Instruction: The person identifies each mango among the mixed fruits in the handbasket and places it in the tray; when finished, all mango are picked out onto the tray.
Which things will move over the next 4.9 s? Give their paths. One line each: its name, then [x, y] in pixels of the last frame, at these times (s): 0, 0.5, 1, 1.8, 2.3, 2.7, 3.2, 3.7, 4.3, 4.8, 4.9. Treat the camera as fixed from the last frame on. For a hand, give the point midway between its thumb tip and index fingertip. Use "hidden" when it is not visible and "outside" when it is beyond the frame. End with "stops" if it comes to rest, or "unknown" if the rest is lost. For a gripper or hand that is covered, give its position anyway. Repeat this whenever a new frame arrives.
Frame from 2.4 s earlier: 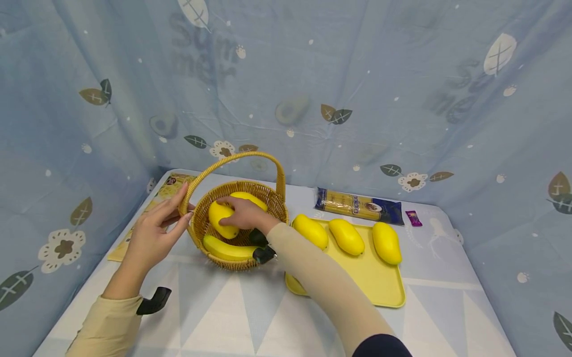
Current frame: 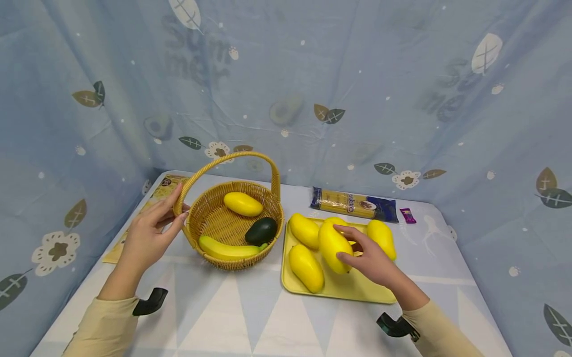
yellow mango: [335, 246] [344, 265] [341, 270] stops
right hand: [332, 241] [340, 258] [338, 264] [341, 265] [343, 264] [345, 259] [331, 245] [299, 226] [256, 206] [238, 199] [237, 198]

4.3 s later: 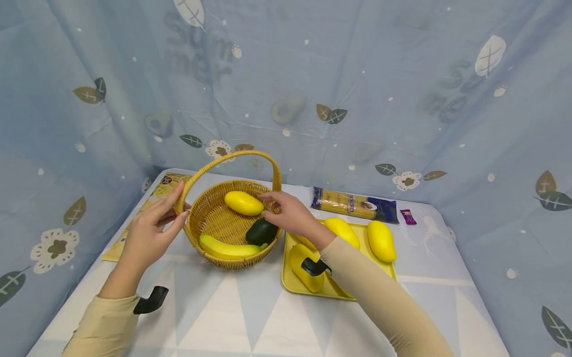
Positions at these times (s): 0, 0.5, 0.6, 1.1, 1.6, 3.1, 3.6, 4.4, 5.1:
yellow mango: [244, 203] [241, 203] [241, 202] [242, 203] [233, 209] [236, 211] [258, 214] [319, 238] [379, 261]
right hand: [257, 206] [239, 199] [238, 197] [236, 198] [228, 208] [231, 210] [254, 214] [315, 238] [374, 259]

